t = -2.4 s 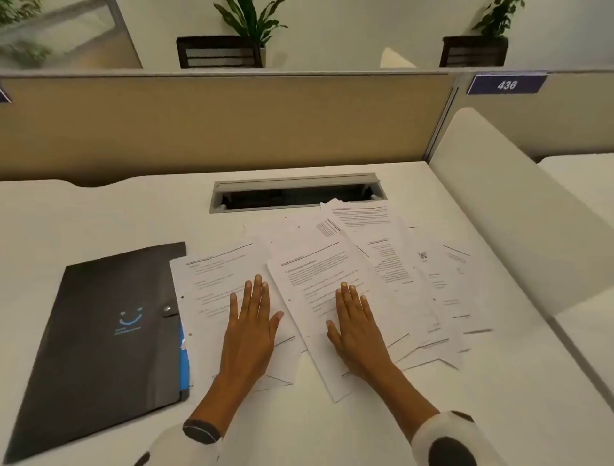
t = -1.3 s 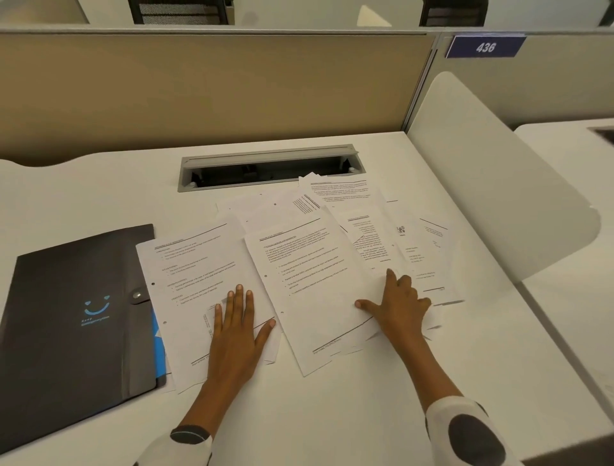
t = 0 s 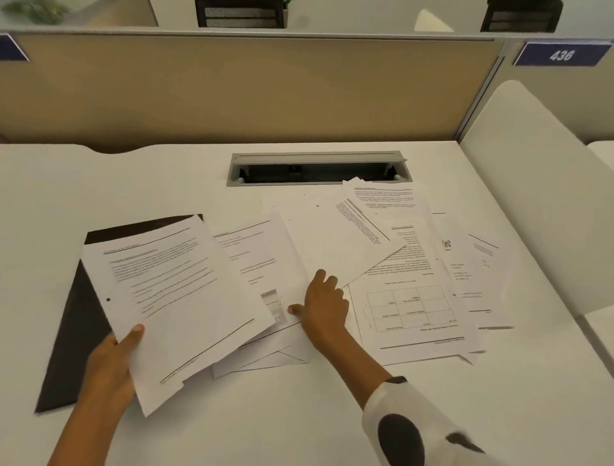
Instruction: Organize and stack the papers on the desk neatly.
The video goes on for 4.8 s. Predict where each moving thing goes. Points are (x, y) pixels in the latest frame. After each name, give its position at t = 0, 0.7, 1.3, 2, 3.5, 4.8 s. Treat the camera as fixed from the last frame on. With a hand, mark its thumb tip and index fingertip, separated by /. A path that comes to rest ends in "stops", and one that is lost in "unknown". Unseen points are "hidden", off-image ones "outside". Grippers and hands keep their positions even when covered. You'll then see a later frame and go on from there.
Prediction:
stack of printed papers: (178, 303) (242, 268) (251, 306) (258, 311) (289, 301) (290, 299)
sheet with short text sections: (261, 264) (281, 208) hidden hidden hidden hidden
mostly blank sheet: (336, 235) (336, 235) (326, 236) (406, 179) (300, 288) hidden
sheet with a table: (405, 288) (405, 288) (405, 288) (405, 288) (401, 283) (296, 287)
left hand: (142, 326)/(142, 318) (206, 285)/(199, 272) (220, 315)/(216, 304) (227, 317)/(225, 310) (252, 302)/(248, 299) (256, 303)/(246, 287)
right hand: (291, 304)/(318, 279) (310, 282)/(308, 286) (363, 253)/(403, 223) (469, 223)/(471, 223) (438, 291)/(454, 288) (339, 281)/(346, 298)

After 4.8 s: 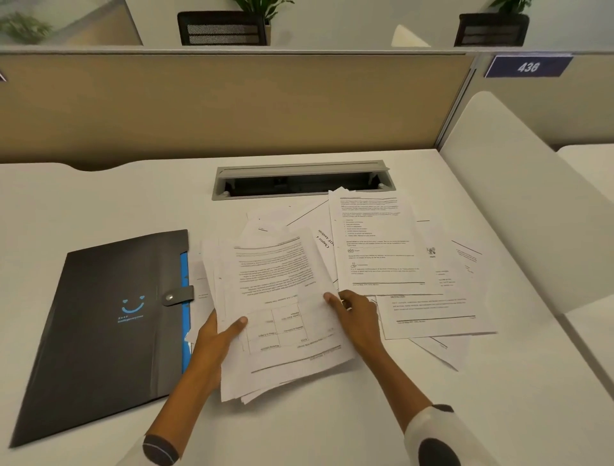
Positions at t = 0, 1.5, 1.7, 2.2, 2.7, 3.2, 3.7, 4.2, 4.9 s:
stack of printed papers: (278, 312) (234, 319) (234, 323) (245, 323) (262, 322) (275, 314) (278, 314) (292, 314) (291, 257)
sheet with a table: (280, 303) (231, 312) (232, 320) (218, 305) hidden hidden hidden hidden hidden
chapter title sheet with border: (317, 231) (291, 235) (268, 266) (270, 292) (261, 302) hidden hidden hidden hidden
sheet with bullet list: (379, 242) (379, 242) (348, 265) (334, 262) (321, 264) (299, 279) (300, 287) (300, 307) (296, 257)
left hand: (244, 318)/(233, 302) (193, 330)/(190, 315) (192, 315)/(204, 314) (220, 327)/(218, 318) (242, 334)/(236, 319) (242, 316)/(247, 312) (242, 335)/(242, 322) (237, 329)/(243, 317) (257, 287)/(258, 274)
right hand: (327, 292)/(335, 309) (320, 293)/(308, 274) (306, 330)/(287, 317) (351, 290)/(340, 280) (367, 287)/(372, 277) (337, 312)/(340, 296) (341, 276)/(346, 284) (333, 290)/(332, 292) (333, 262)/(336, 246)

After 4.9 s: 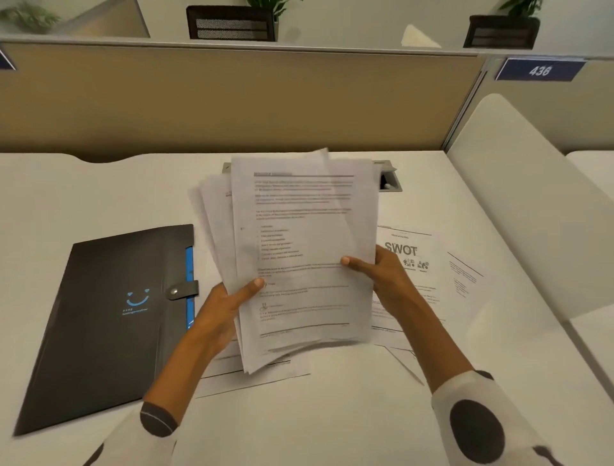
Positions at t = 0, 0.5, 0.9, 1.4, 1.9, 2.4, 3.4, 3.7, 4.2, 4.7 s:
stack of printed papers: (299, 255) (306, 246) (304, 255) (257, 262) (254, 283) (257, 279) (166, 283) (159, 274) (227, 306) (268, 315)
sheet with bullet list: (305, 255) (311, 248) (309, 257) (259, 262) (254, 283) (257, 278) (165, 283) (161, 271) (227, 301) (268, 309)
sheet with dense text: (341, 210) (341, 210) (341, 210) (341, 210) (341, 210) (341, 210) (341, 210) (341, 210) (332, 237) (342, 232)
sheet with small icons and lines: (254, 370) (254, 370) (254, 370) (254, 370) (254, 370) (254, 370) (237, 328) (239, 321) (295, 304) hidden
left hand: (266, 283)/(266, 270) (273, 277)/(270, 247) (280, 288)/(271, 257) (232, 273)/(227, 266) (225, 294)/(207, 287) (222, 290)/(204, 286) (138, 313)/(131, 297) (141, 306)/(137, 291) (190, 328)/(187, 309) (230, 328)/(216, 302)
right hand: (342, 261)/(345, 244) (344, 255)/(349, 226) (333, 276)/(340, 249) (303, 274)/(310, 273) (291, 289)/(309, 270) (295, 283)/(301, 274) (245, 341)/(292, 290) (257, 347)/(290, 292) (316, 295)/(318, 273) (333, 273)/(339, 271)

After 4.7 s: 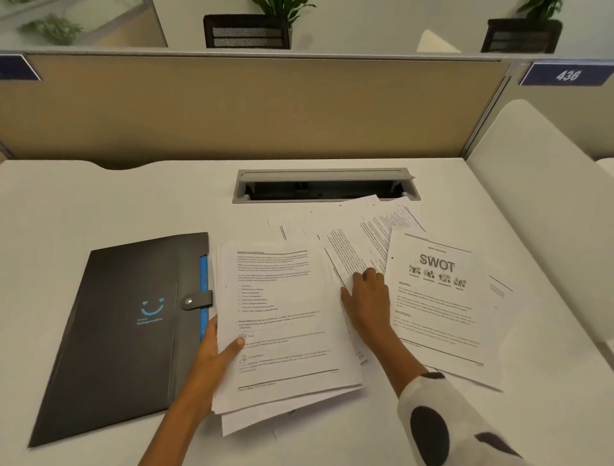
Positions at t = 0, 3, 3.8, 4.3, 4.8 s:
SWOT sheets: (441, 303) (441, 303) (443, 295) (451, 272) (468, 290)

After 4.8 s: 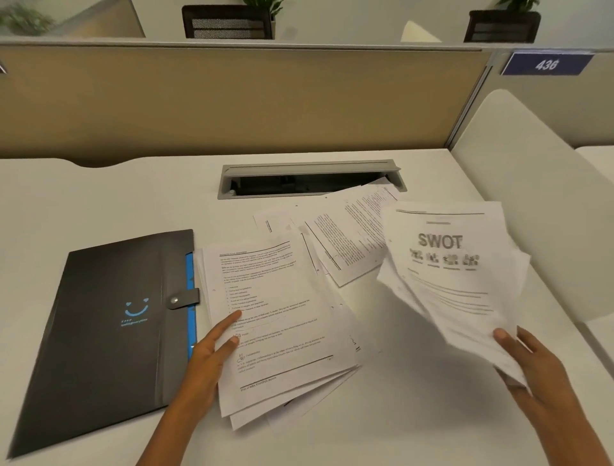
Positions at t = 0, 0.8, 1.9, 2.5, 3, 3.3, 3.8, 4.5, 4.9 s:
stack of printed papers: (278, 322) (269, 327) (260, 324) (259, 322) (245, 308) (214, 311) (225, 301) (286, 304) (293, 311)
SWOT sheets: (453, 279) (266, 328) (254, 320) (177, 282) (146, 266) (109, 282) (115, 279) (185, 262) (198, 272)
sheet with dense text: (353, 229) (353, 229) (335, 232) (253, 325) (246, 308) (215, 307) (227, 295) (284, 297) (293, 306)
sheet with small icons and lines: hidden hidden (358, 368) (358, 368) (355, 347) (357, 286) (356, 286) (374, 279) (380, 271)
sheet with two pictures: hidden hidden (346, 237) (346, 237) (346, 237) (346, 237) (279, 198) hidden hidden
left hand: (237, 340)/(241, 316) (240, 339)/(212, 311) (230, 334)/(212, 308) (197, 304)/(227, 308) (206, 334)/(201, 313) (183, 339)/(178, 318) (192, 330)/(184, 309) (243, 321)/(235, 302) (250, 325)/(242, 306)
right hand: (495, 334)/(494, 326) (320, 279)/(329, 280) (345, 300)/(326, 286) (307, 359)/(305, 339) (342, 305)/(355, 282) (358, 244)/(360, 233) (364, 254)/(373, 249) (375, 258)/(388, 248) (408, 247)/(411, 232)

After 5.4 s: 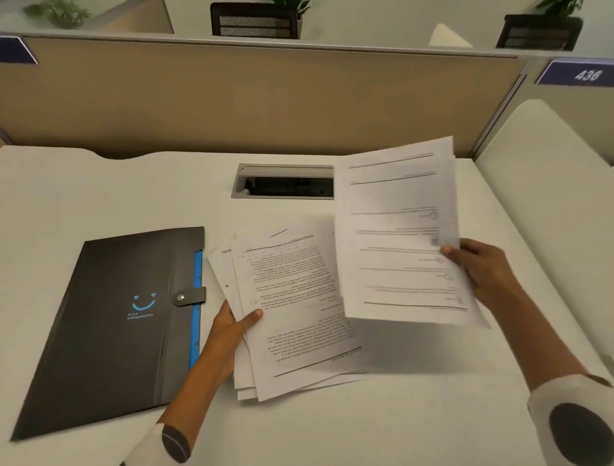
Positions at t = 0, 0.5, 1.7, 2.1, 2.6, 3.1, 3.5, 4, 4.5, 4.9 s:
stack of printed papers: (297, 309) (300, 314) (320, 226) (323, 248) (327, 254) (328, 260) (327, 261) (337, 274) (341, 261) (346, 261)
sheet with small icons and lines: (403, 235) (300, 314) (320, 233) (323, 255) (327, 260) (328, 262) (328, 264) (337, 276) (341, 263) (346, 262)
left hand: (260, 308)/(251, 291) (263, 307)/(256, 297) (273, 264)/(273, 245) (284, 248)/(269, 227) (219, 175)/(262, 202) (249, 173)/(263, 196) (276, 192)/(273, 190) (281, 206)/(275, 196) (286, 274)/(290, 261) (272, 266)/(277, 260)
right hand: (442, 253)/(440, 249) (336, 288)/(339, 288) (369, 224)/(371, 195) (366, 233)/(366, 207) (408, 168)/(377, 197) (406, 173)/(382, 187) (380, 216)/(370, 201) (363, 290)/(364, 263) (368, 284)/(372, 257) (373, 284)/(373, 274)

